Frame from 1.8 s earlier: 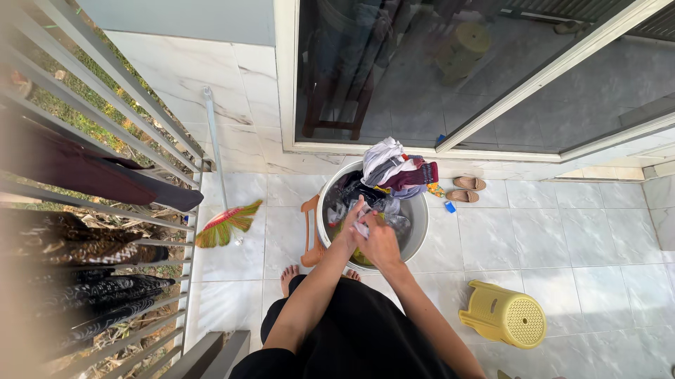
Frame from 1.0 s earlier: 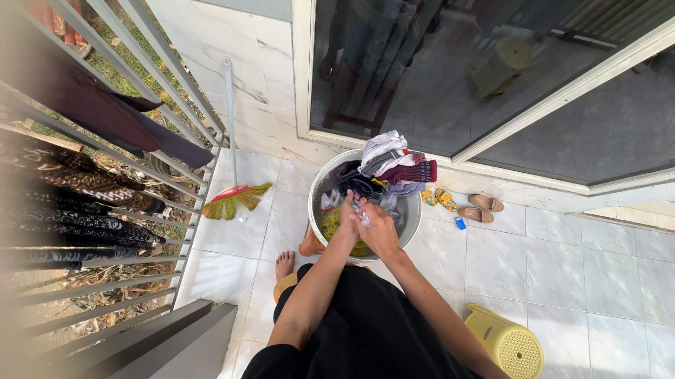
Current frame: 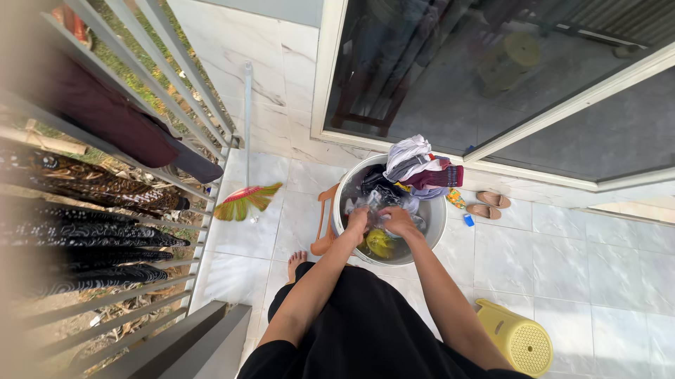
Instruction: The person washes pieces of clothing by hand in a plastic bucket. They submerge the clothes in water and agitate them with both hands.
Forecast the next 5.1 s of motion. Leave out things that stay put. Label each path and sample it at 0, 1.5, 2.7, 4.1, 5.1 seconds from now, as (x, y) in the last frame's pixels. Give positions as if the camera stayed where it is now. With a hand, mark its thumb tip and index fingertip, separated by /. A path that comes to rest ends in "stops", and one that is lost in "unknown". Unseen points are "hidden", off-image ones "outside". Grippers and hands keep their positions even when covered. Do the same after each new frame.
pale pink garment with blue trim: (373, 208) (385, 218) (408, 225) hidden (407, 208)
left hand: (368, 204)/(372, 205) (383, 207)/(386, 207) (399, 224)/(405, 207) (359, 236)/(362, 226) (387, 210)/(385, 191)
right hand: (383, 221)/(378, 212) (388, 216)/(388, 209) (408, 226)/(413, 216) (364, 234)/(369, 227) (419, 205)/(425, 197)

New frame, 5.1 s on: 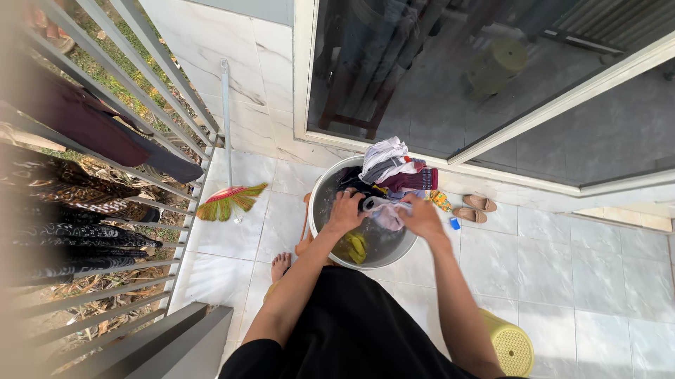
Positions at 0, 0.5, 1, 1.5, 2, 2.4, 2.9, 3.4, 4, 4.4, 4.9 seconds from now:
pale pink garment with blue trim: (386, 214) (382, 210) (381, 210) (391, 222) (376, 221) (395, 231) (387, 230) (375, 221) (359, 223) (387, 211) (386, 204)
olive-yellow garment: (354, 247) (354, 247) (340, 231) (358, 254) stops
dark navy garment: (355, 186) (363, 193) (368, 205) stops
left hand: (367, 215)/(365, 196) (354, 225)/(360, 195) (368, 238)/(359, 228) (370, 201)/(388, 212) (356, 203)/(360, 201) (395, 238)/(406, 223) (389, 214)/(389, 201) (391, 215)/(385, 222) (365, 208)/(370, 218) (386, 204)/(375, 201) (369, 215)/(373, 195)
right hand: (399, 210)/(405, 203) (379, 231)/(378, 215) (380, 214)/(383, 208) (404, 228)/(400, 207) (399, 215)/(404, 219) (414, 217)/(382, 229) (394, 229)/(380, 225) (367, 242)/(371, 239) (373, 243)/(378, 232) (379, 231)/(400, 205) (412, 217)/(417, 199)

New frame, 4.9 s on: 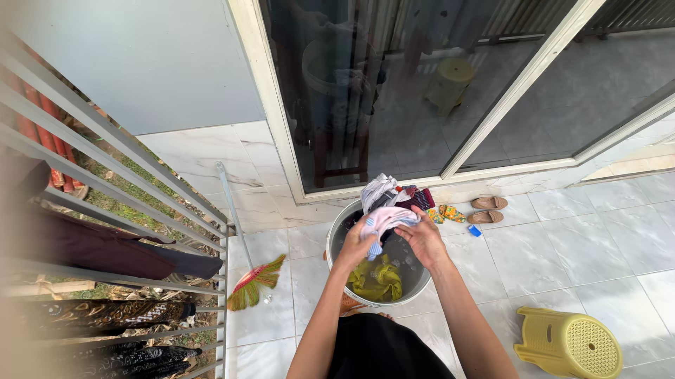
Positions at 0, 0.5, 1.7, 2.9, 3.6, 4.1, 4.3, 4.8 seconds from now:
pale pink garment with blue trim: (386, 221) (392, 205) (371, 187) stops
left hand: (375, 236)/(372, 217) (380, 223)/(372, 210) (356, 190)/(355, 189) (375, 203)/(354, 192) (367, 233)/(353, 222) (360, 251)/(359, 248) (357, 254)/(357, 251) (349, 262)/(350, 258)
right hand: (412, 224)/(412, 207) (405, 194)/(421, 179) (391, 194)/(392, 188) (426, 184)/(423, 185) (469, 212)/(470, 206) (387, 282)/(380, 257) (385, 273)/(382, 263) (399, 271)/(397, 253)

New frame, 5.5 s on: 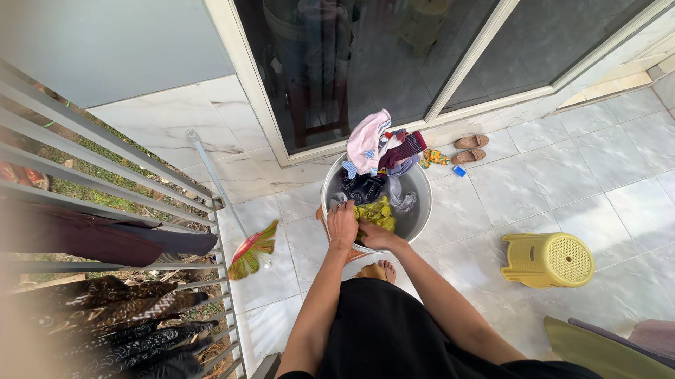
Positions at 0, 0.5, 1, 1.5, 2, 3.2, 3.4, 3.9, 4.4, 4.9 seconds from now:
lavender-grey garment: (401, 197) (402, 200) (391, 204) (404, 204) (417, 184) (389, 195) (393, 194) (418, 190) (408, 189) (409, 187)
left hand: (349, 212)/(350, 202) (352, 212)/(352, 205) (352, 213)/(352, 212) (353, 212)/(353, 213) (354, 212)/(353, 211) (350, 214)/(350, 210) (350, 216)/(349, 211) (359, 209)/(356, 201) (369, 200)/(365, 195) (381, 205)/(373, 202)
right hand: (358, 239)/(352, 220) (395, 222)/(397, 206) (388, 229)/(388, 210) (412, 204)/(408, 194) (441, 171)/(434, 158) (385, 214)/(380, 200) (394, 212)/(385, 203) (414, 180)/(403, 171) (408, 178)/(402, 173) (404, 173)/(393, 173)

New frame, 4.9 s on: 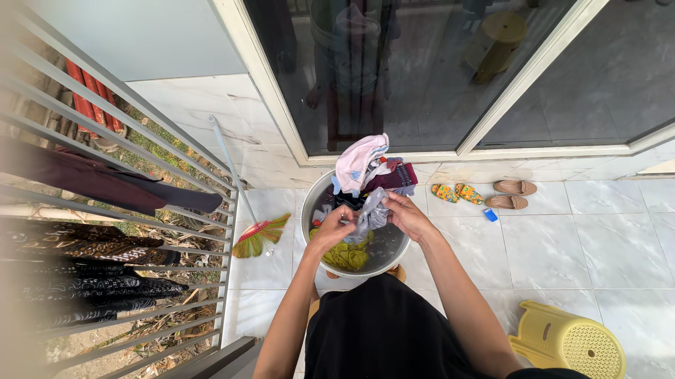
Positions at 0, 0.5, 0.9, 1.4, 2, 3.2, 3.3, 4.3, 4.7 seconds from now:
lavender-grey garment: (369, 215) (368, 220) (368, 212) (367, 223) (364, 225) (366, 230) (370, 234) (383, 231) (375, 236)
left hand: (357, 225)/(350, 220) (357, 213)/(361, 201) (366, 210)/(366, 202) (378, 238)/(381, 220) (364, 248)/(371, 231) (355, 223)/(349, 219) (355, 224)/(353, 218) (382, 245)/(381, 239) (380, 229)/(372, 233)
right hand: (384, 199)/(374, 196) (382, 212)/(382, 198) (376, 227)/(371, 221) (377, 230)/(378, 223) (374, 224)/(372, 224) (359, 222)/(357, 218) (360, 225)/(359, 220) (369, 224)/(364, 224) (368, 229)/(365, 228)

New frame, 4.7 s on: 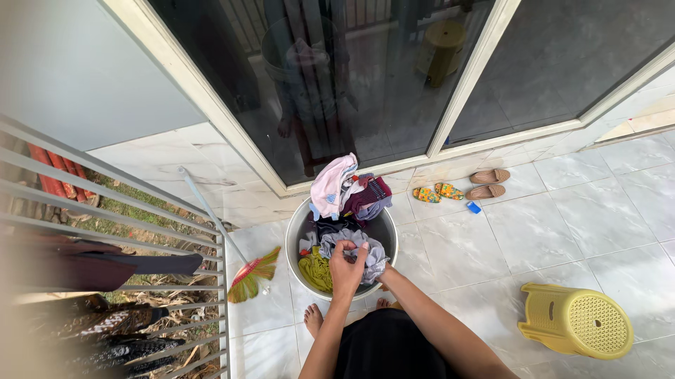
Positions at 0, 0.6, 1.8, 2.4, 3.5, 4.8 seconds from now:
lavender-grey garment: (361, 252) (363, 253) (372, 243) (369, 247) (376, 242) (371, 241)
left hand: (362, 245)/(356, 250) (366, 250)/(364, 254) (368, 252)/(367, 251) (363, 251)/(361, 243) (371, 259)/(368, 260) (385, 255)/(375, 258)
right hand: (353, 246)/(351, 246) (354, 247)/(350, 248) (360, 229)/(353, 232) (361, 233)/(347, 241) (354, 236)/(351, 231) (354, 236)/(357, 239)

